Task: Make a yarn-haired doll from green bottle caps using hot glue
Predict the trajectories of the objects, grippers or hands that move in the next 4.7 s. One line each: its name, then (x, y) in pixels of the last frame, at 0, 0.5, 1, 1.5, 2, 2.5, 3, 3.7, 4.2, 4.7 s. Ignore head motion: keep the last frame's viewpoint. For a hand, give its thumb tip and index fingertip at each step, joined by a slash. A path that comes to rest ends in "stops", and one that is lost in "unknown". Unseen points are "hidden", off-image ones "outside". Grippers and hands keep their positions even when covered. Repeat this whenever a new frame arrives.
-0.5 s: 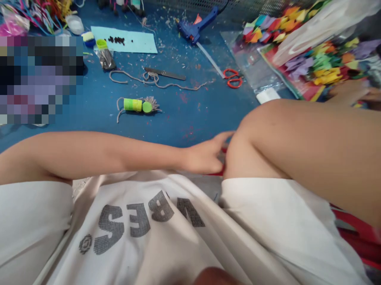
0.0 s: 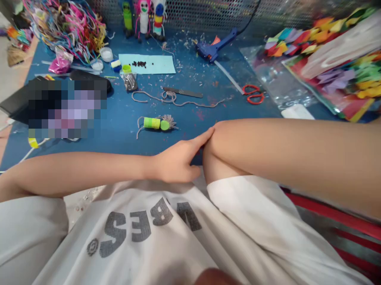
green bottle-cap doll with grey yarn hair: (159, 123) (160, 121) (153, 117) (154, 115) (155, 115) (156, 125) stops
flat metal blade knife: (183, 93) (183, 93) (183, 93) (183, 93) (183, 93) (178, 90) (174, 89) (164, 112) (194, 69) (185, 74)
left hand: (193, 170)/(226, 138) (150, 135)/(158, 124) (150, 126)/(149, 116) (152, 125)/(149, 117) (152, 123)/(150, 116) (153, 130)/(152, 122) (134, 105)/(138, 104) (168, 99)/(161, 93) (171, 97)/(170, 99) (170, 94)/(166, 103)

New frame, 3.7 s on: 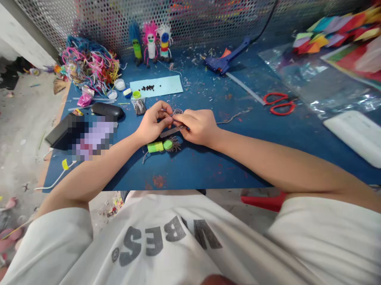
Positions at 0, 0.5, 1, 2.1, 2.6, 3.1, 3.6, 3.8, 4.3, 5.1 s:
flat metal blade knife: (173, 131) (200, 93) (191, 98) (190, 107) (188, 111) (185, 93) (180, 112) (179, 112) (203, 73) (182, 103)
short grey yarn piece: hidden hidden hidden hidden hidden hidden hidden hidden (165, 112) (173, 114)
left hand: (175, 121)/(168, 115) (178, 119)/(178, 119) (177, 116)/(174, 124) (175, 122)/(174, 124) (178, 119)/(176, 125) (167, 109)/(164, 117) (166, 114)/(162, 120) (171, 116)/(165, 124) (165, 116)/(163, 123) (173, 117)/(169, 125)
right hand: (176, 123)/(172, 120) (176, 109)/(177, 113) (170, 114)/(172, 114) (177, 111)/(181, 120) (175, 112)/(180, 120) (184, 105)/(187, 106) (182, 113)/(184, 117) (179, 115)/(182, 118) (194, 91)/(197, 101) (171, 116)/(179, 119)

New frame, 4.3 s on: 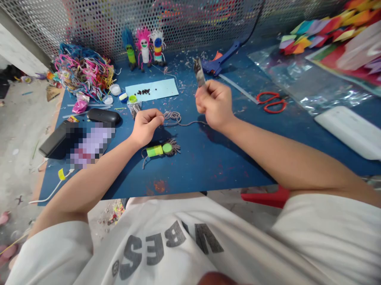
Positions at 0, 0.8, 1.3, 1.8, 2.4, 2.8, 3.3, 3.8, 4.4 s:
green bottle-cap doll with grey yarn hair: (163, 150) (163, 150) (163, 150) (163, 150) (162, 147) (157, 133) (164, 123) (164, 105) (169, 100)
flat metal blade knife: (199, 75) (180, 105) (187, 104) (179, 104) (188, 119) stops
blue hot glue gun: (218, 63) (218, 63) (218, 63) (218, 63) (218, 63) (218, 63) (218, 62) hidden (160, 86)
short grey yarn piece: (163, 116) (172, 117) hidden hidden (164, 160) (160, 148) (171, 136) (177, 116) (180, 113)
left hand: (163, 119)/(161, 127) (171, 120)/(168, 127) (158, 119)/(168, 113) (165, 138)/(164, 143) (156, 157)/(159, 160) (158, 147)/(161, 147) (171, 136)/(172, 137) (178, 115)/(177, 117) (179, 114)/(178, 116)
right hand: (192, 94)/(194, 103) (169, 119)/(177, 122) (175, 113)/(182, 118) (181, 104)/(186, 113) (198, 83)/(194, 82) (222, 60)/(214, 59) (221, 70)/(222, 69) (210, 50)/(235, 45) (205, 85)/(211, 68)

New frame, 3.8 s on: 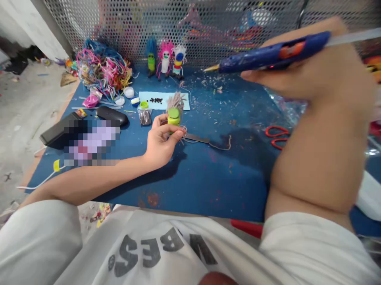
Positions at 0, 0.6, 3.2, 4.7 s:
green bottle-cap doll with grey yarn hair: (174, 116) (179, 112) (177, 112) (168, 146)
blue hot glue gun: hidden (205, 106) hidden (212, 102)
short grey yarn piece: (185, 131) (188, 128) (186, 124) (170, 161)
left hand: (186, 131)/(184, 132) (187, 129)/(185, 130) (185, 126)/(182, 129) (169, 163)/(168, 163)
right hand: (232, 76)/(257, 76) (219, 107)/(229, 93) unknown

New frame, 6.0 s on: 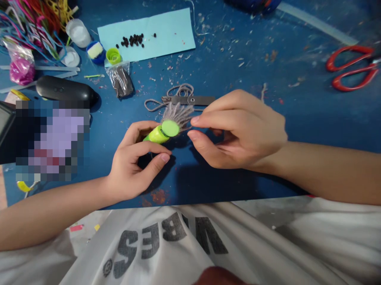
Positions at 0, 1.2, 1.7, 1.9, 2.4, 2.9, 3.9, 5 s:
green bottle-cap doll with grey yarn hair: (166, 131) (167, 133) (168, 135) (169, 135) (169, 136) (168, 136) (176, 166) (173, 166)
left hand: (171, 158)/(171, 156) (172, 159)/(171, 158) (171, 159)/(171, 159) (171, 161)/(171, 160) (169, 158)/(170, 160) (167, 157)/(169, 157) (173, 160)/(170, 149) (142, 77)/(136, 79)
right hand: (188, 132)/(180, 125) (188, 135)/(181, 135) (187, 137)/(184, 133) (184, 135)/(182, 132) (186, 141)/(178, 133) (184, 137)/(176, 132) (212, 84)/(200, 68) unknown

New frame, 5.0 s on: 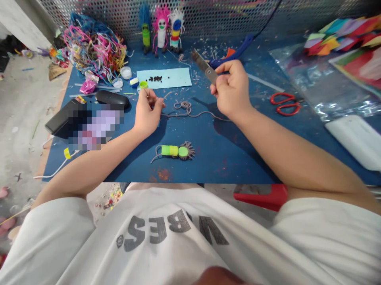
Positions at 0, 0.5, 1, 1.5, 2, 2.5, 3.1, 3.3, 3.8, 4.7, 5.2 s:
flat metal blade knife: hidden (174, 94) (171, 117) (187, 109) (189, 104) (183, 100) (184, 91) (184, 89) (180, 98) (186, 94) hidden
long grey yarn strand: (182, 108) (175, 114) (174, 111) (175, 113) (179, 113) (178, 108) (180, 108) (180, 109) (180, 109) (180, 107) (179, 111)
left hand: (163, 95)/(157, 97) (168, 105)/(164, 103) unknown

